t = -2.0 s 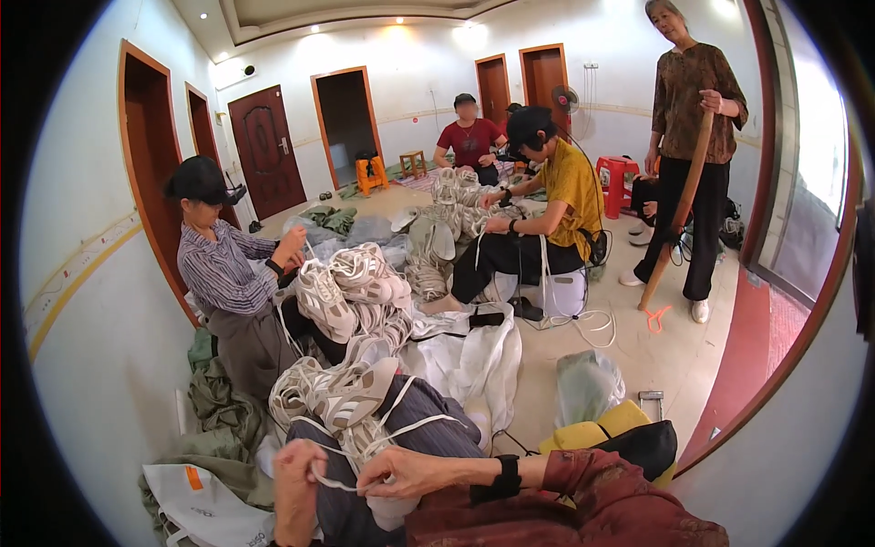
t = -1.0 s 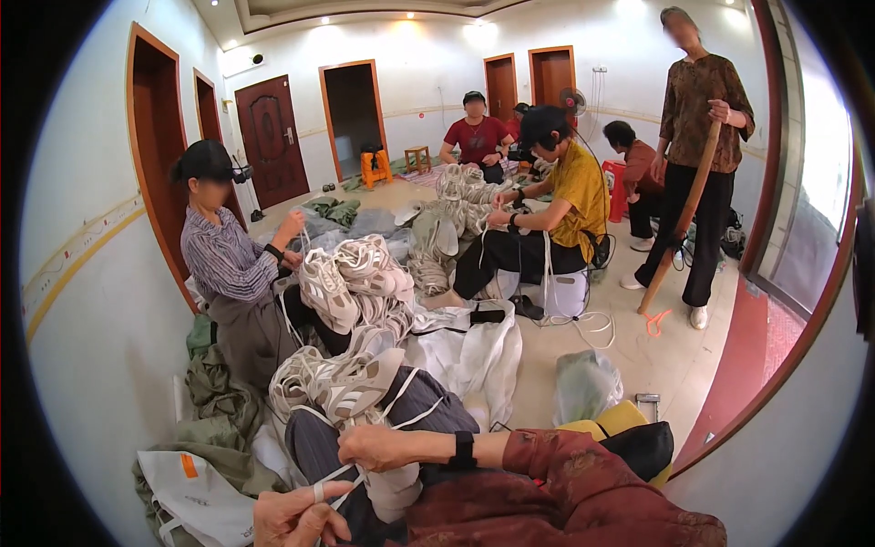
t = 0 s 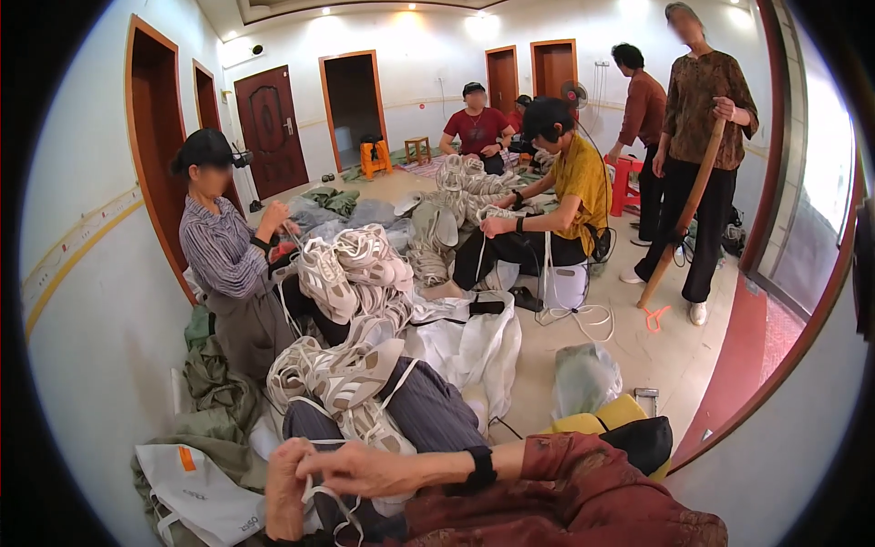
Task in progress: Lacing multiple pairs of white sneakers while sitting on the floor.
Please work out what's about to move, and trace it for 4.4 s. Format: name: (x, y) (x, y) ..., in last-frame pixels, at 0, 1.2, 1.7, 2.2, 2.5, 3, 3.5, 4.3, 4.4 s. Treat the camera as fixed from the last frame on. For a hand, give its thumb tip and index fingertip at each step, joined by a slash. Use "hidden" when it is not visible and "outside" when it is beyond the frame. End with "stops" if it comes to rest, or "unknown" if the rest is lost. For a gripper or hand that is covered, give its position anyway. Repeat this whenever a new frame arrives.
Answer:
white and beige sneaker upper: (380, 449) (382, 458) (380, 461) (376, 468) (384, 460) (384, 458) (383, 449) (380, 452) (374, 450)
white shoelace: (325, 492) (343, 470) (327, 420) (315, 440) (324, 427) (353, 439) (399, 456) (309, 462) (299, 454)
left hand: (305, 448)/(305, 458) (347, 449)/(352, 458) (299, 391)/(301, 378) (236, 380)/(240, 369) (195, 425)/(212, 397) (319, 425)/(344, 419) (392, 449)/(401, 447) (231, 496)/(258, 516) (203, 486)/(226, 496)
right hand: (334, 489)/(313, 481) (383, 438)/(379, 433) (379, 438)/(373, 433) (373, 434)/(367, 436) (376, 435)/(370, 439) (396, 451)/(387, 456) (467, 498)/(454, 504) (398, 410)/(405, 418) (399, 386)/(409, 404)

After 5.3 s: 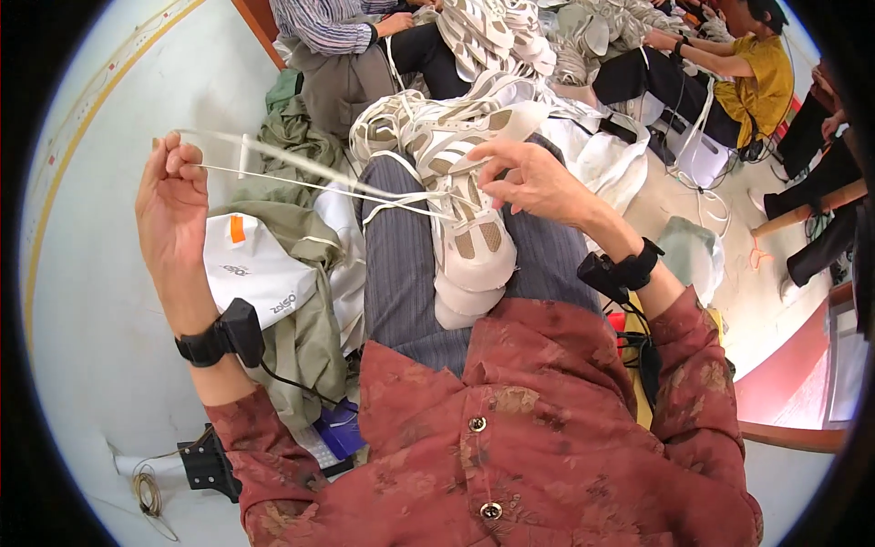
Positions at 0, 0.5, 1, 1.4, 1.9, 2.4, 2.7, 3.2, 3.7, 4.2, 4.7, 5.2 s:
white and beige sneaker upper: (469, 232) (466, 241) (460, 242) (460, 220) (472, 200) (465, 158) (456, 124) (470, 140) (475, 146) stops
white and beige sneaker upper: (459, 309) (459, 309) (459, 309) (470, 290) (473, 277) (466, 258) (463, 261) (461, 257) (462, 239) (462, 242) (465, 258) (466, 263)
white shoelace: (335, 185) (342, 243) (379, 208) stops
left hand: (161, 147)/(176, 139) (229, 224)/(239, 223) (404, 273)/(418, 265) (449, 296)/(458, 272) (490, 266)/(481, 251) (471, 250)/(475, 223) (469, 236)/(467, 217) (467, 232)/(466, 219) (469, 211)/(467, 201) (459, 217)/(467, 205) (465, 219)/(474, 211) (478, 233)/(478, 230)
right hand: (487, 189)/(474, 169) (501, 291)/(467, 252) (507, 282)/(477, 253) (486, 248)/(478, 211) (482, 223)/(470, 191) (490, 168)/(478, 152) (483, 134)/(479, 126) (510, 139)/(513, 135) (606, 128)/(599, 112) (657, 160)/(643, 152) (589, 191)/(577, 189) (656, 154)/(647, 136)

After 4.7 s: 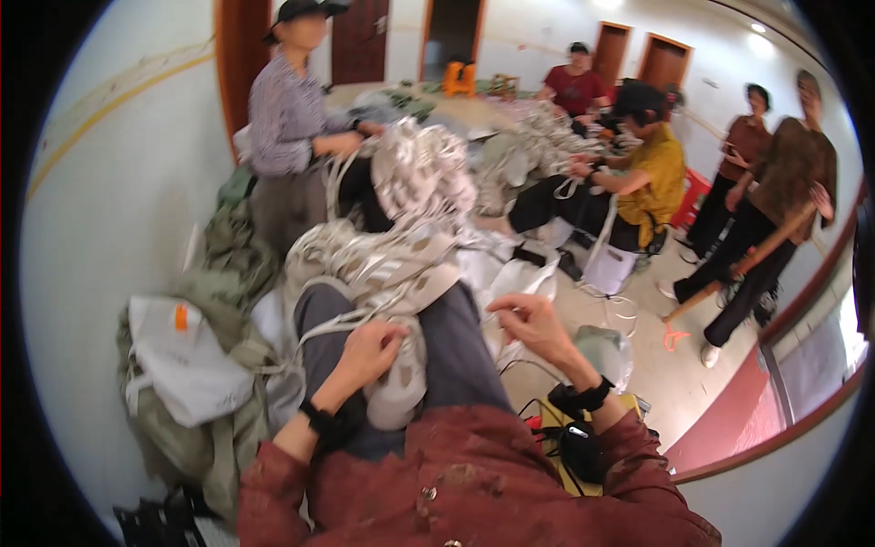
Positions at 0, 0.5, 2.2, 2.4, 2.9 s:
left hand: (397, 339)/(404, 333) (407, 351)/(407, 348) (372, 314)/(383, 305) (377, 324)/(383, 317) (378, 326)/(375, 320)
right hand: (501, 313)/(491, 313) (556, 277)/(548, 264) (411, 318)/(408, 310) (405, 317)/(406, 314) (396, 322)/(398, 321)

